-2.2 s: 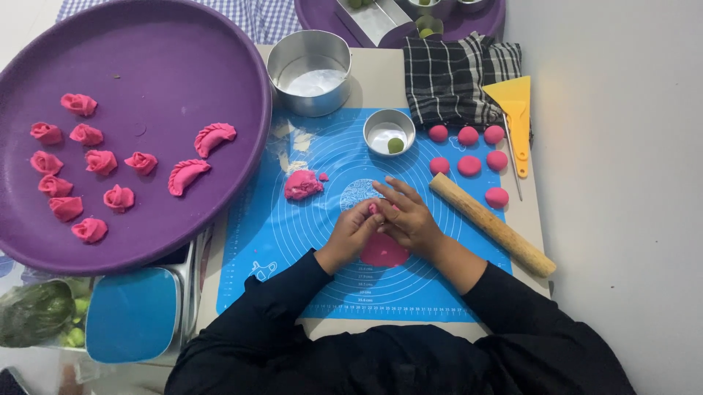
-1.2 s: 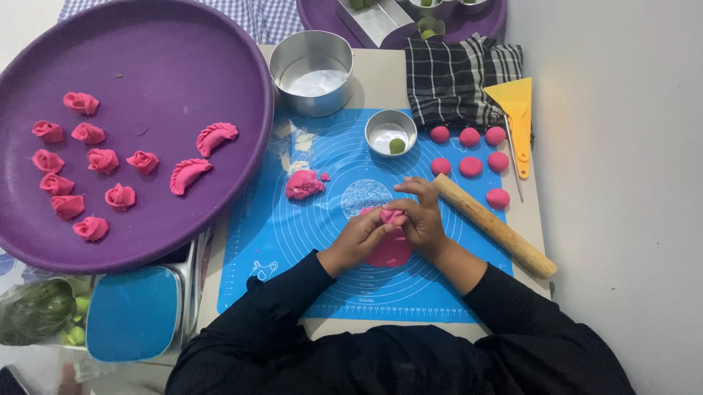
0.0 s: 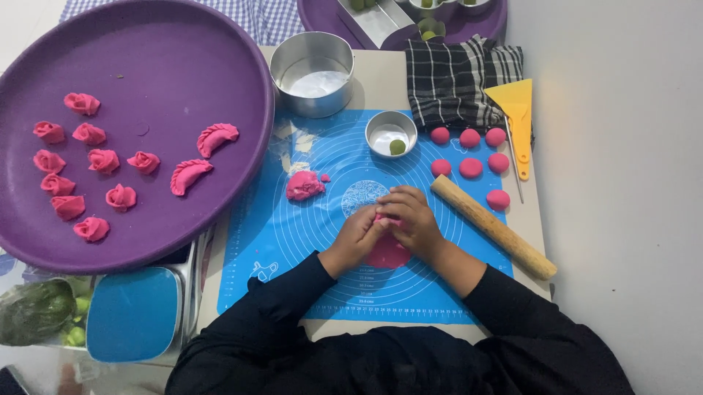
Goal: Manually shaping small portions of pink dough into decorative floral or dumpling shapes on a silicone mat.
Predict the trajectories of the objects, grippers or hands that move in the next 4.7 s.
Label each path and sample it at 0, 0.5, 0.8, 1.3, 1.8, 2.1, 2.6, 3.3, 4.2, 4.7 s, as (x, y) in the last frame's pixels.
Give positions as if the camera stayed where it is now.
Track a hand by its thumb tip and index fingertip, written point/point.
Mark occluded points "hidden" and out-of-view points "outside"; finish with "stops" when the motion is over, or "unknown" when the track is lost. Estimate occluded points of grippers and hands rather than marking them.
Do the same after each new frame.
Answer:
left hand: (392, 217)/(394, 219) (379, 219)/(393, 224) (401, 231)/(401, 225) (385, 214)/(386, 209) (392, 222)/(397, 205) (393, 221)/(396, 204) (380, 213)/(381, 217) (392, 222)/(394, 221) (391, 227)/(400, 224) (389, 227)/(395, 216)
right hand: (376, 226)/(375, 209) (373, 232)/(378, 213) (377, 233)/(381, 219) (372, 221)/(377, 204) (382, 221)/(383, 206) (386, 221)/(386, 210) (377, 230)/(369, 198) (376, 230)/(376, 211) (386, 231)/(384, 210) (382, 239)/(365, 209)

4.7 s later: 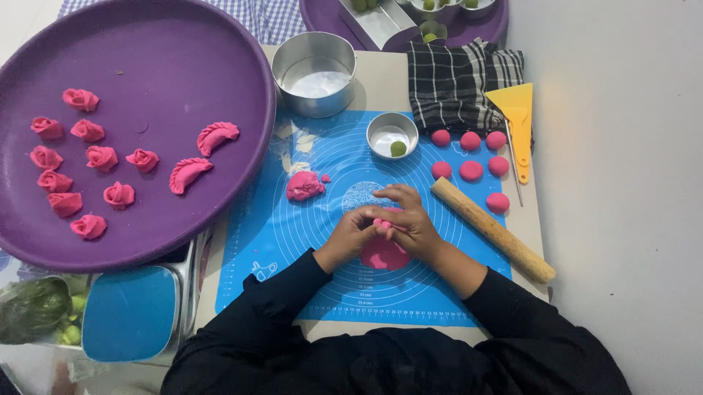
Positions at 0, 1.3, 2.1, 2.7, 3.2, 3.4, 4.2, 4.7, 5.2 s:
left hand: (391, 228)/(396, 218) (392, 221)/(397, 218) (397, 237)/(399, 212) (392, 223)/(390, 229) (398, 232)/(399, 225) (396, 229)/(394, 229) (401, 236)/(402, 214) (395, 231)/(399, 226) (382, 212)/(395, 223)
right hand: (383, 240)/(367, 210) (388, 227)/(382, 205) (379, 228)/(381, 215) (376, 225)/(375, 207) (379, 229)/(378, 218) (377, 225)/(377, 218) (380, 233)/(377, 219) (379, 233)/(376, 215) (377, 227)/(376, 210)

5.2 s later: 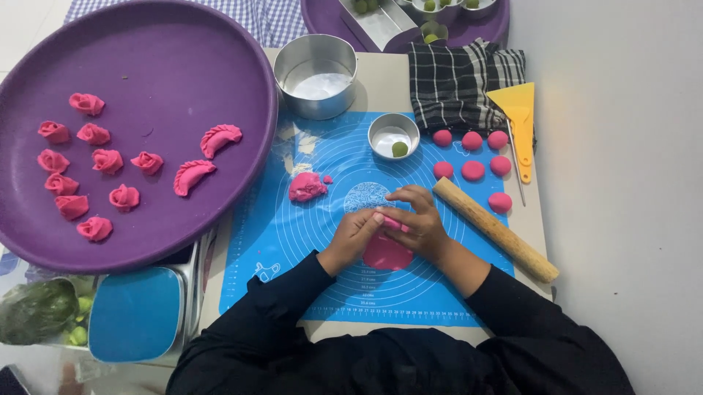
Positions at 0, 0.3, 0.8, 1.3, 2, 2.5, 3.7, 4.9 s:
left hand: (383, 212)/(396, 223) (384, 211)/(393, 231) (394, 223)/(393, 232) (386, 215)/(391, 206) (385, 210)/(390, 219) (400, 235)/(393, 225) (374, 206)/(391, 208) (392, 224)/(395, 217)
right hand: (378, 228)/(377, 211) (380, 228)/(379, 207) (381, 228)/(384, 205) (383, 219)/(380, 200) (375, 224)/(380, 196) (379, 233)/(377, 212) (383, 216)/(384, 201) (380, 225)/(383, 203)

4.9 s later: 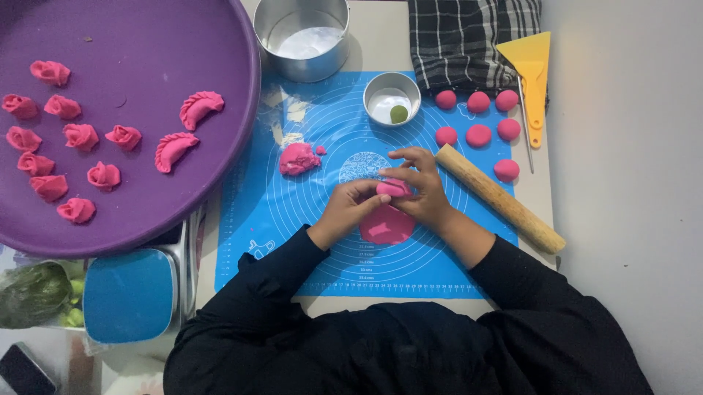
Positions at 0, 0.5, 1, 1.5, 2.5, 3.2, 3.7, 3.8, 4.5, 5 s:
small pink dough piece: (392, 190) (392, 195) (388, 183) (391, 209) (390, 206) (398, 190) (409, 176) (409, 170) (422, 160) (413, 200)
flat pink dough wrapper: (387, 219) (387, 219) (387, 219) (387, 219) (381, 215) (386, 219) (389, 221) (388, 223) (396, 238) (381, 233)
left hand: (390, 197)/(393, 189) (394, 206)/(398, 188) (382, 191)/(386, 170) (367, 177)/(372, 167) (375, 191)/(381, 181) (383, 188)/(382, 186) (378, 199)/(379, 194) (382, 201)/(382, 198) (380, 203)/(390, 194) (369, 240)/(374, 235)
right hand: (377, 198)/(380, 174) (378, 202)/(377, 186) (384, 193)/(387, 177) (384, 212)/(385, 199) (388, 212)/(389, 198) (392, 196)/(396, 182) (402, 181)/(402, 170) (403, 177)/(404, 167) (417, 180)/(423, 151) (403, 207)/(407, 194)

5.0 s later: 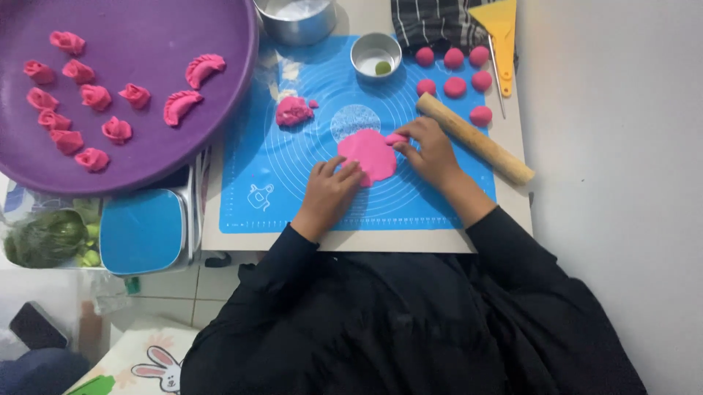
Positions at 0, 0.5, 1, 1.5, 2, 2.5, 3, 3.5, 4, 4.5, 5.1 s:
small pink dough piece: (397, 139) (374, 159) (368, 157) (369, 154) hidden hidden hidden hidden hidden hidden hidden
flat pink dough wrapper: (367, 156) (360, 155) (361, 153) (364, 150) (366, 143) stops
left hand: (359, 180)/(364, 175) (360, 183)/(363, 181) (360, 181)/(361, 178) (364, 174)/(362, 169) (361, 153)/(358, 145) (352, 143)/(349, 140) (349, 141)/(347, 135) (347, 143)/(344, 139) (351, 148)/(346, 144) (356, 165)/(339, 149) (374, 180)/(343, 152)
right hand: (388, 145)/(392, 135) (366, 162)/(371, 151) (364, 162)/(366, 148) (367, 193)/(366, 153) (378, 148)/(381, 144) (370, 135)/(372, 133) (370, 132)/(371, 129) (371, 133)/(372, 130) (371, 130)/(380, 142) (376, 149)/(377, 137) (372, 168)/(388, 132)

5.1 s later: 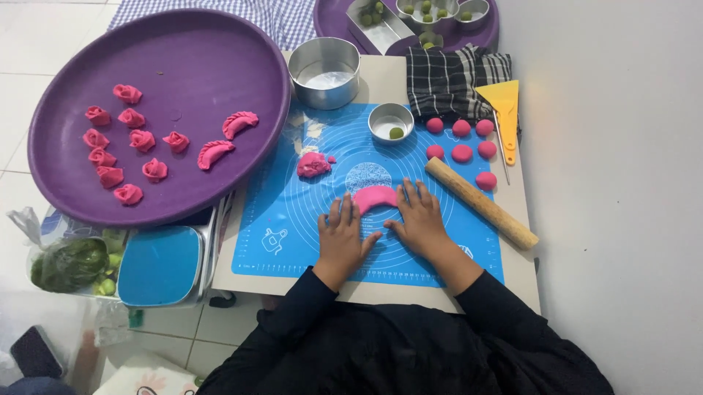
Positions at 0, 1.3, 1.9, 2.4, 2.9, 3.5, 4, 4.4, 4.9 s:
flat pink dough wrapper: (375, 197) (375, 196) (376, 199) (379, 197) (363, 200) (363, 195) (396, 168) (378, 198) (385, 218)
left hand: (383, 233)/(356, 205) (376, 204)/(368, 193) (383, 206)/(375, 190) (386, 208)/(379, 192) (351, 177)/(359, 158) (351, 175)/(364, 160) (357, 176)/(374, 172) (379, 194)/(386, 189) (374, 185)/(399, 194)
right hand: (381, 222)/(398, 189) (383, 196)/(387, 191) (379, 201)/(382, 191) (383, 195)/(382, 177) (361, 218)/(358, 204) (369, 193)/(364, 189) (399, 160)/(396, 157) (383, 188)/(380, 183) (380, 186)/(374, 198)

